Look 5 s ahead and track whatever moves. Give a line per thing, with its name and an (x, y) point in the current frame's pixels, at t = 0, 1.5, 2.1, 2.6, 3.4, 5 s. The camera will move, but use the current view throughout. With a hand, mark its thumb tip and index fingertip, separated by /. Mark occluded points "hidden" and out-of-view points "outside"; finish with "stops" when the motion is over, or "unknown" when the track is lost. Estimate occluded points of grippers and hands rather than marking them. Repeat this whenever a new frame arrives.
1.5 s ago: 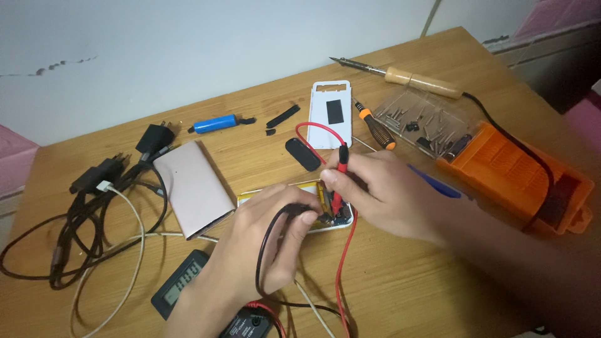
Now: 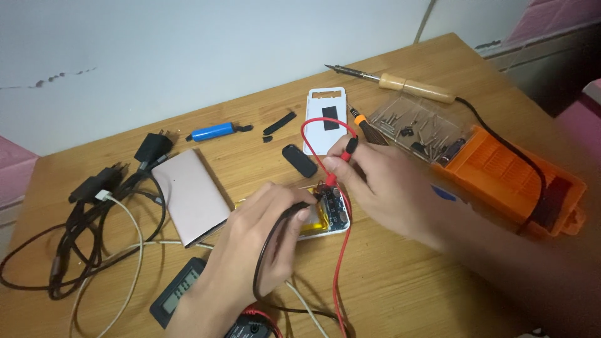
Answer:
red multimeter probe: (340, 164) (340, 166) (343, 167) (336, 181) (322, 213) (296, 225)
black multimeter probe: (300, 206) (300, 206) (304, 207) (302, 209) (289, 239) (280, 244)
left hand: (302, 213)/(312, 205) (303, 214)/(312, 204) (310, 215)/(316, 206) (306, 216)/(312, 205) (314, 228)/(312, 213) (298, 230)/(301, 224)
right hand: (330, 164)/(332, 166) (333, 164)/(333, 170) (336, 166)/(334, 171) (330, 183)/(327, 180) (328, 221)/(324, 213) unknown

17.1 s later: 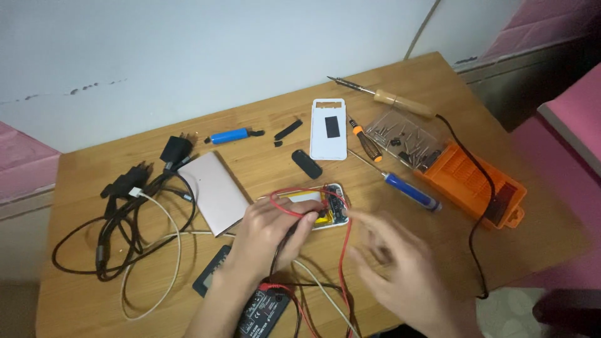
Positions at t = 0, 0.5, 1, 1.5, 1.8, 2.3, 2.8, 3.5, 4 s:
red multimeter probe: (312, 213) (317, 214) (367, 195) (394, 187) (378, 181) (371, 188) stops
black multimeter probe: (292, 228) (297, 215) (252, 199) (289, 195) (308, 202) stops
left hand: (313, 213)/(319, 208) (314, 217)/(317, 203) (251, 168)/(261, 200) (304, 200)/(304, 187) (312, 208)/(319, 202) stops
right hand: (358, 257)/(352, 214) (326, 218)/(325, 203) (362, 193)/(352, 201) (384, 178)/(380, 188) (370, 177)/(362, 185) (375, 185)/(361, 192) stops

